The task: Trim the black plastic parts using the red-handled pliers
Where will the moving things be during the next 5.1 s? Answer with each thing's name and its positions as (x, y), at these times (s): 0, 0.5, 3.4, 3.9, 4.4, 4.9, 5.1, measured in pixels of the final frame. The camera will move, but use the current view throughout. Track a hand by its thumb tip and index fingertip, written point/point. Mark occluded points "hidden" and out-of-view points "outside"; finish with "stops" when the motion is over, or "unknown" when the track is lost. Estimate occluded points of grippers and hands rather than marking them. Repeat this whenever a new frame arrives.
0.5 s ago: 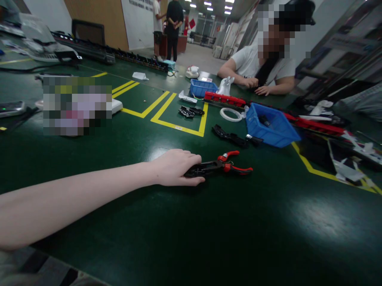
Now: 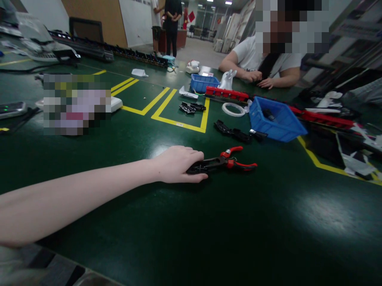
left hand: (206, 176)/(196, 167) (205, 176)/(196, 166) (223, 100)/(242, 104) (196, 186)/(220, 157) (201, 178)/(203, 164) (204, 176)/(208, 164) (204, 176)/(205, 164)

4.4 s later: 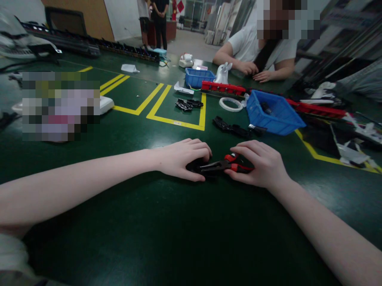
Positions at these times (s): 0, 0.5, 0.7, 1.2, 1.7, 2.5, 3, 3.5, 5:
right hand: (226, 168)/(230, 153) (226, 168)/(231, 152) (227, 166)/(234, 152) (227, 167)/(233, 153) (227, 168)/(232, 154) (224, 170)/(229, 158) (225, 169)/(229, 157) (224, 169)/(229, 159) (223, 171)/(229, 163)

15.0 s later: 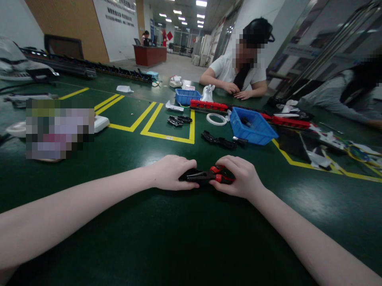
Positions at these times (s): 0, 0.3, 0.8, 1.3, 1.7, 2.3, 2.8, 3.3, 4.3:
red-handled needle-nose pliers: (214, 175) (214, 175) (216, 171) (214, 174) (214, 173) (215, 173) (213, 173) (214, 172) (219, 167)
right hand: (211, 180)/(216, 168) (211, 179)/(216, 169) (214, 175)/(218, 163) (212, 179)/(215, 167) (211, 177)/(217, 166) (212, 177)/(217, 166) (212, 176)/(215, 165) (211, 176)/(216, 163) (215, 171)/(219, 159)

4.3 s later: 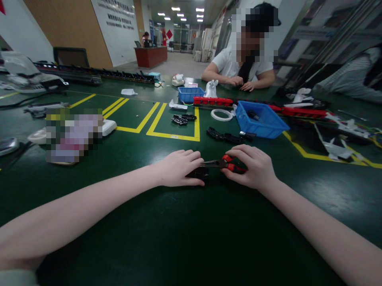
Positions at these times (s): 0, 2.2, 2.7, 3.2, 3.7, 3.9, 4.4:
red-handled needle-nose pliers: (227, 164) (225, 159) (221, 161) (222, 161) (230, 170) (230, 171) (235, 179)
right hand: (223, 167)/(226, 156) (222, 164)/(226, 156) (217, 165)/(222, 157) (228, 171)/(229, 151) (235, 180)/(238, 161) (234, 183)/(238, 163) (241, 189)/(242, 168)

